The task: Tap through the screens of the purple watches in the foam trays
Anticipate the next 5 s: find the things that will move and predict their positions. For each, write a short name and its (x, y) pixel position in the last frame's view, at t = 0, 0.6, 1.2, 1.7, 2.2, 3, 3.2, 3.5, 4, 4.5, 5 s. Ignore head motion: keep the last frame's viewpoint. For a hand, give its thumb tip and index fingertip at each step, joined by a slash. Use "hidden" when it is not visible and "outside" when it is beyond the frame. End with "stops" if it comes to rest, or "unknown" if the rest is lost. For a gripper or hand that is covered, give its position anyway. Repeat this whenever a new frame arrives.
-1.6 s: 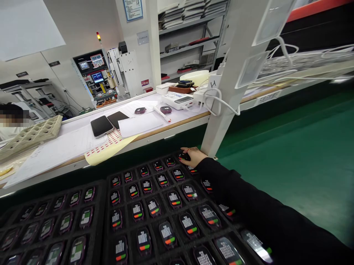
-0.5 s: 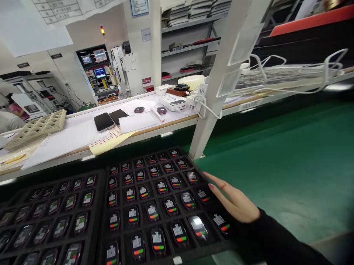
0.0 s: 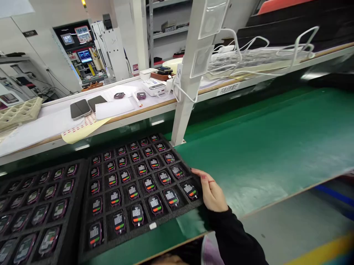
right hand: (204, 176)/(193, 172) (202, 177)/(194, 173) (194, 183)/(195, 168) (195, 183)/(196, 167) (196, 206)/(181, 193) (216, 194)/(199, 191) (214, 194)/(197, 192) (214, 195)/(196, 193) (175, 212)/(159, 206) (165, 221)/(147, 216) (150, 229)/(132, 225)

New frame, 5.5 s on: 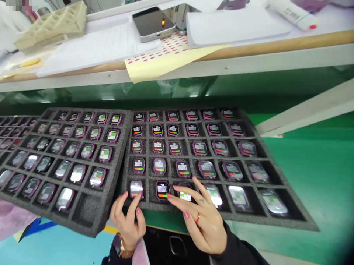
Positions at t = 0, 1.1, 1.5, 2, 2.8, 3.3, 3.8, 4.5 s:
left hand: (134, 206)/(138, 196) (138, 183)/(136, 170) (138, 183)/(137, 166) (139, 185)/(140, 174) (196, 217)/(211, 216) (198, 218)/(209, 216) (195, 215)/(209, 213) (198, 211)/(206, 213)
right hand: (186, 210)/(168, 198) (171, 184)/(158, 168) (185, 185)/(173, 168) (212, 188)/(199, 170) (264, 188)/(243, 169) (213, 188)/(195, 168) (310, 195)/(300, 169) (282, 158)/(255, 146)

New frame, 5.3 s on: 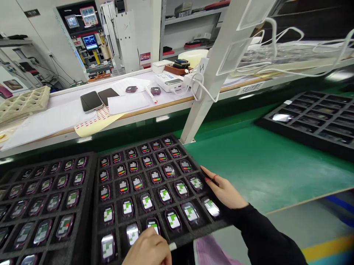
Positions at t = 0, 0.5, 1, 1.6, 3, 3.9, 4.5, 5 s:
black foam tray of purple watches: (147, 180) (151, 186) stops
left hand: (161, 253)/outside (107, 211)/(98, 197) (108, 209)/(95, 199) (111, 217)/(104, 201) (111, 217)/(102, 200) (106, 213)/(95, 202) (107, 215)/(97, 202) (107, 216)/(98, 202)
right hand: (205, 177)/(198, 166) (203, 182)/(192, 173) (185, 186)/(174, 175) (168, 196)/(160, 187) (174, 191)/(163, 178) (181, 164)/(173, 162) (157, 175)/(151, 170) (134, 183)/(130, 179)

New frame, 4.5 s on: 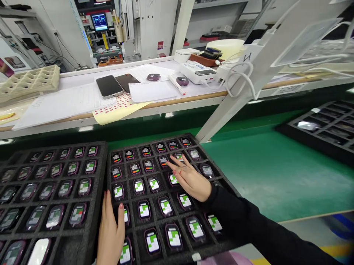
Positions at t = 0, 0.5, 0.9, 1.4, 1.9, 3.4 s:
right hand: (175, 171)/(166, 165) (150, 177)/(144, 173) (132, 181)/(127, 175) (120, 171)/(115, 166) (130, 165)/(127, 160) (125, 184)/(118, 177)

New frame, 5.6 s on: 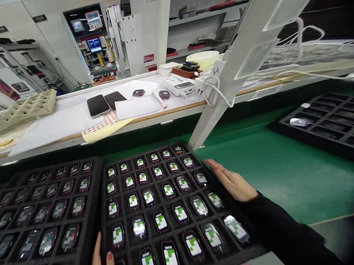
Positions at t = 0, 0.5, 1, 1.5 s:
right hand: (214, 170)/(203, 160) (202, 162)/(191, 153) (188, 155)/(179, 147) (157, 178)/(147, 174)

